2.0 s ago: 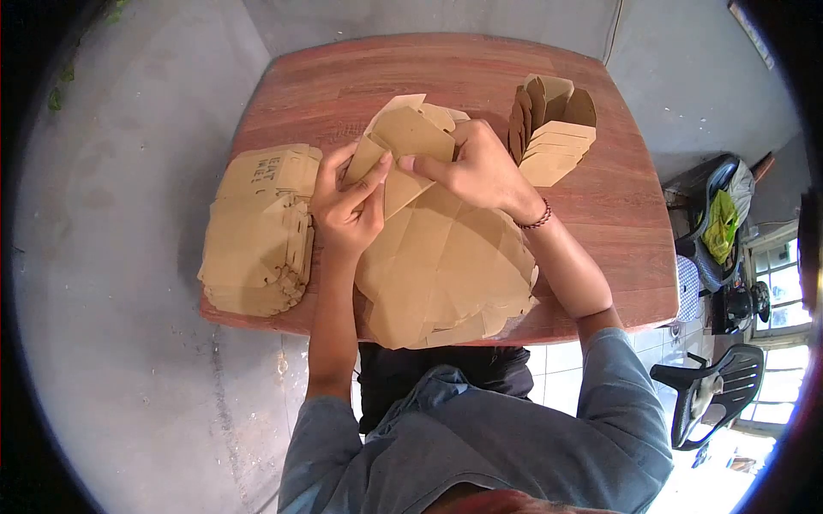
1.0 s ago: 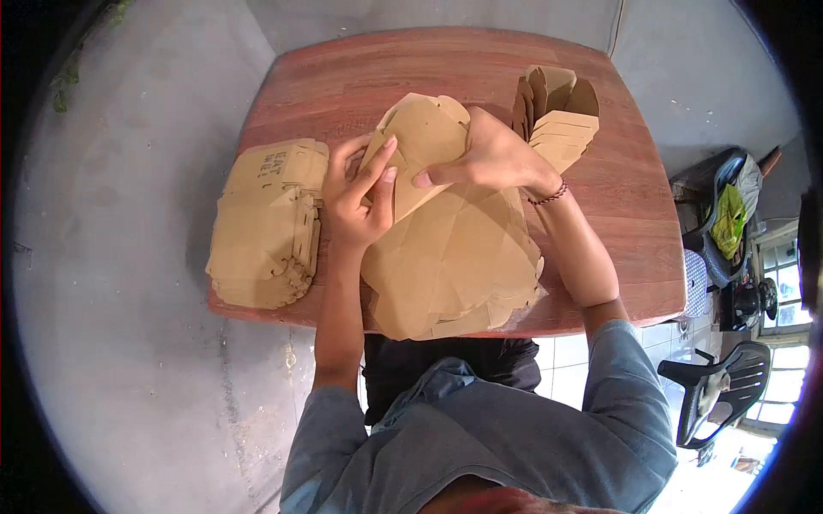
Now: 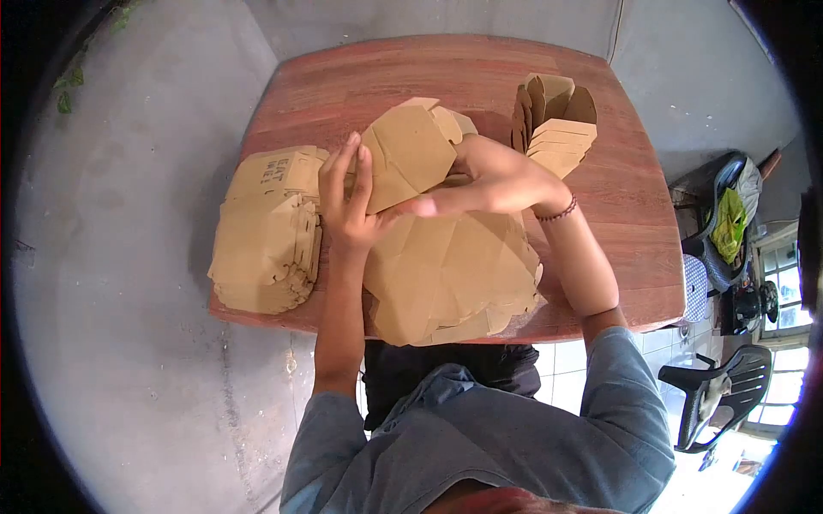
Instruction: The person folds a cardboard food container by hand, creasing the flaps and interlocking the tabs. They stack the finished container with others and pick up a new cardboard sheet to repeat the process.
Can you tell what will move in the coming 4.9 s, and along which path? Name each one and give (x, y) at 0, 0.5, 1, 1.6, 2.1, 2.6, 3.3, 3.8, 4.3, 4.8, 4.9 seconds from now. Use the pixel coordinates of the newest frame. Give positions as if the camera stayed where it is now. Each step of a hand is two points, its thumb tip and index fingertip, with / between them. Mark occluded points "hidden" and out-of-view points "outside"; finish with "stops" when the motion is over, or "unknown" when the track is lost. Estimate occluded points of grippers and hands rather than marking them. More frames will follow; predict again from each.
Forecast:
folded cardboard food container: (408, 152) (437, 179) (432, 145) (401, 179) (391, 166) (427, 150) (398, 182) (398, 180) (423, 157) (412, 165) (405, 170)
left hand: (426, 202)/(366, 141) (444, 232)/(390, 165) (435, 220)/(411, 147) (322, 169)/(369, 146) (316, 165)/(360, 140) (336, 153)/(349, 124) (334, 170)/(383, 147) (330, 166)/(380, 142) (353, 171)/(360, 131) (370, 157)/(377, 146) (358, 161)/(379, 149)
right hand: (423, 215)/(414, 192) (442, 167)/(432, 169) (415, 159)/(408, 135) (393, 246)/(376, 230) (394, 234)/(381, 217) (404, 188)/(394, 156) (379, 236)/(362, 206) (378, 242)/(356, 214) (428, 155)/(412, 147) (393, 204)/(376, 180) (389, 218)/(371, 195)

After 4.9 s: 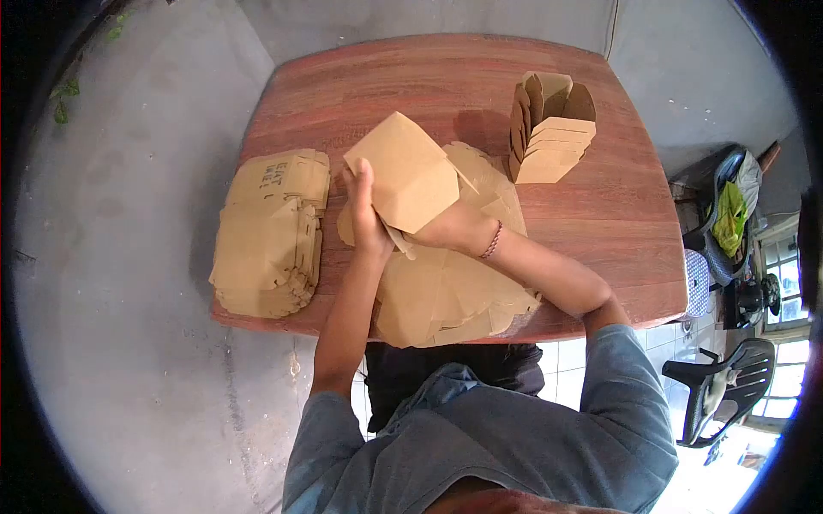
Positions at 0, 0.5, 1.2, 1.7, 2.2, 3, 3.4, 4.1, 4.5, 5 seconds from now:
folded cardboard food container: (403, 172) (400, 168) (430, 146) (610, 52) (599, 88) (592, 85) (579, 82) (571, 94) (558, 92) (565, 95)
left hand: (356, 164)/(377, 151) (358, 153)/(392, 147) (330, 158)/(390, 128) (543, 111)/(533, 65) (541, 114)/(526, 83) (571, 131)/(541, 88) (563, 115)/(522, 52) (565, 111)/(528, 42) (560, 104)/(540, 53) (566, 91)/(538, 54)
right hand: (388, 220)/(369, 197) (401, 224)/(386, 207) (499, 144)/(463, 79) (647, 73)/(654, 48) (649, 107)/(640, 71) (637, 85)/(636, 51) (620, 81)/(611, 55) (603, 83)/(593, 62) (569, 76)/(575, 57) (567, 82)/(581, 71)

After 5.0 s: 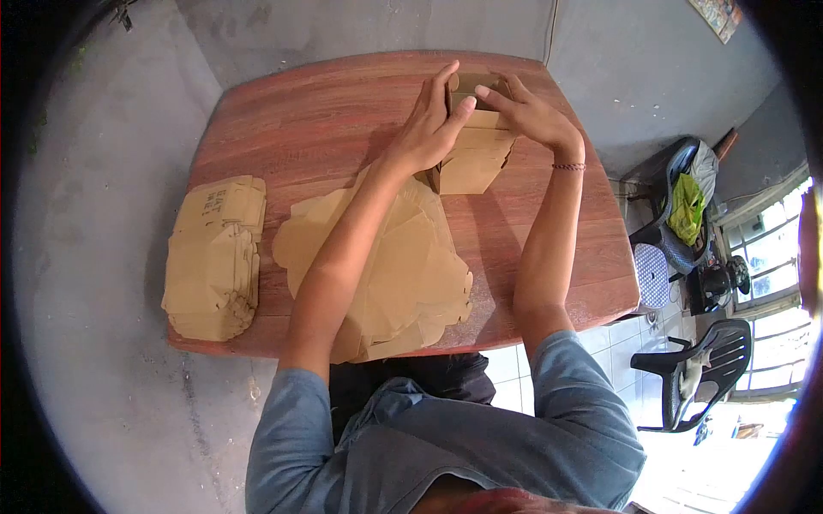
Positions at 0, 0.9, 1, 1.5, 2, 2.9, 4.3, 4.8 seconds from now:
folded cardboard food container: (478, 103) (480, 102) (482, 101) (489, 100) (486, 104) (350, 48) (263, 103) (263, 103)
stack of nested cardboard containers: (473, 146) (477, 142) (478, 141) (485, 140) (477, 144) (358, 94) (276, 139) (276, 139)
left hand: (472, 99)/(450, 65) (435, 115)/(434, 105) (433, 120)/(441, 117) (431, 113)/(434, 109) (368, 227)/(344, 187) (345, 208)/(313, 186) (313, 240)/(290, 229) (315, 243)/(288, 229)
right hand: (477, 90)/(500, 77) (536, 68)/(492, 74) (544, 83)/(495, 83) (565, 113)/(532, 91) (476, 195)/(499, 179) (378, 122)/(369, 104) (435, 263)/(456, 248) (440, 251)/(466, 248)

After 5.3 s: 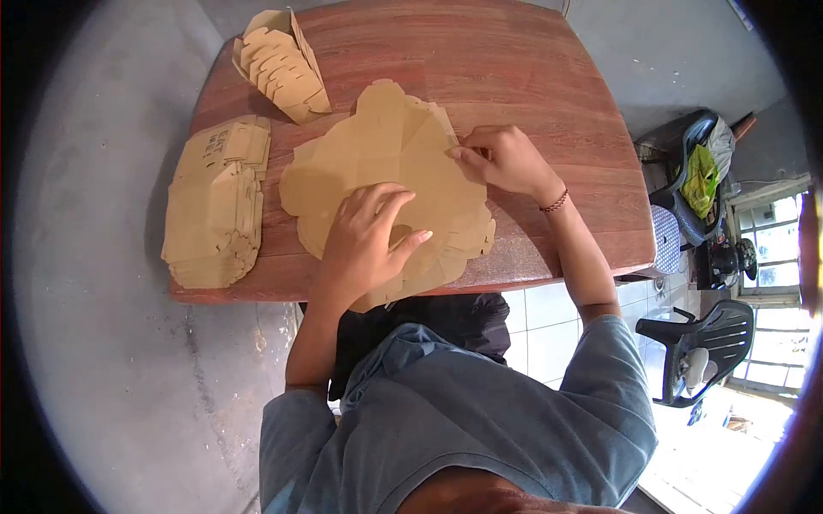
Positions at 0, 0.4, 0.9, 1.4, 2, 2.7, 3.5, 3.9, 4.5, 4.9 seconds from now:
flat die-cut cardboard sheet: (383, 177) (470, 121) (536, 142) (546, 128) (546, 128) hidden hidden hidden hidden hidden
flat die-cut cardboard sheet: hidden (379, 212) (379, 212) (385, 188) (400, 156) (536, 144) (536, 131) (536, 131) (536, 131) hidden
flat die-cut cardboard sheet: hidden hidden hidden hidden hidden (383, 194) (382, 196) (381, 196) (465, 153) (537, 144)
left hand: (421, 233)/(410, 195) (390, 231)/(374, 187) (419, 284)/(409, 228) (425, 267)/(414, 232) (412, 257)/(401, 218) (421, 280)/(418, 241) (422, 273)/(424, 272) (422, 265)/(422, 263) (463, 258)/(461, 238) (439, 275)/(430, 227)
right hand: (458, 150)/(473, 155) (567, 92)/(556, 96) (578, 102)/(583, 99) (455, 189)/(475, 179) (485, 127)/(486, 127) (594, 120)/(600, 117) (460, 184)/(485, 180) (461, 176)/(483, 184) (553, 108)/(552, 114) (599, 125)/(602, 124)

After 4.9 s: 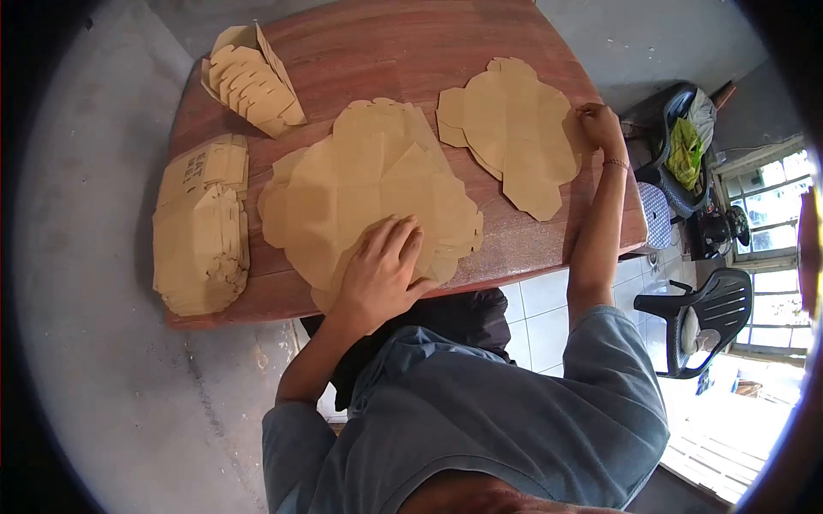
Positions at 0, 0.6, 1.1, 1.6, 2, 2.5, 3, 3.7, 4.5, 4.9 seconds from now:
flat die-cut cardboard sheet: (364, 197) (363, 196) (467, 110) (519, 128) (519, 130) (517, 121) hidden hidden hidden hidden
flat die-cut cardboard sheet: hidden hidden (356, 202) (356, 202) (356, 202) (354, 197) (508, 138) (521, 132) (520, 143) (522, 143)
left hand: (431, 279)/(417, 231) (405, 248)/(400, 228) (440, 272)/(433, 234) (415, 283)/(403, 245) (409, 274)/(397, 246) (398, 242)/(389, 226) (445, 241)/(439, 201) (488, 136)/(453, 85) (485, 202)/(502, 163) (497, 193)/(498, 170)
right hand: (579, 109)/(581, 107) (461, 136)/(474, 150) (553, 90)/(549, 87) (583, 113)/(580, 103) (558, 83)/(564, 75) (436, 173)/(450, 180) (574, 95)/(565, 88) (563, 112)/(572, 112) (556, 119)/(566, 108) (556, 118)/(568, 108)

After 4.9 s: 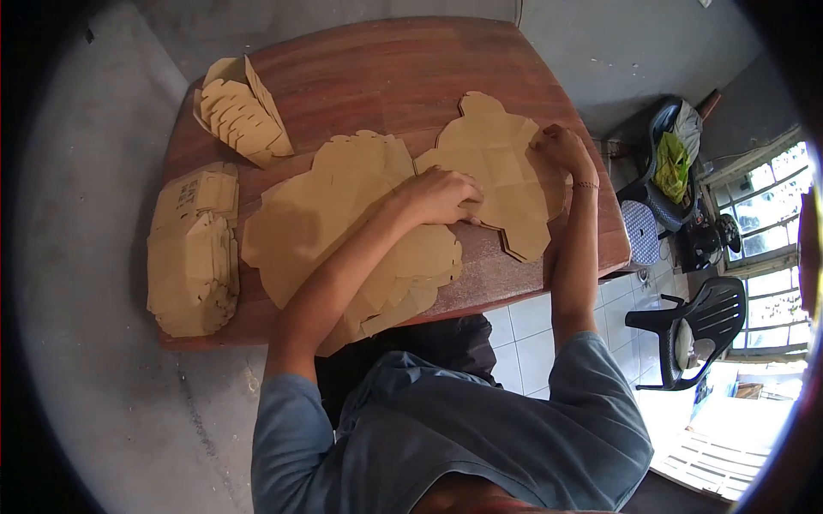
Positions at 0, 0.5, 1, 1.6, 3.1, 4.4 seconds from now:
pile of flat cardboard blanks: (347, 231) (347, 231) (347, 231) (347, 231) (271, 291) (180, 267)
flat die-cut cardboard sheet: (499, 172) (519, 68) (416, 219) (405, 228) (458, 170) (426, 201)
left hand: (475, 223)/(477, 200) (443, 73)/(440, 72) (375, 163)/(353, 150) (370, 174)/(358, 140) (235, 275)/(199, 251) (123, 247)/(105, 256)
right hand: (535, 144)/(548, 133) (643, 122)/(610, 95) (472, 149)/(474, 117) (446, 182)/(449, 172) (517, 134)/(505, 124) (477, 153)/(466, 144)

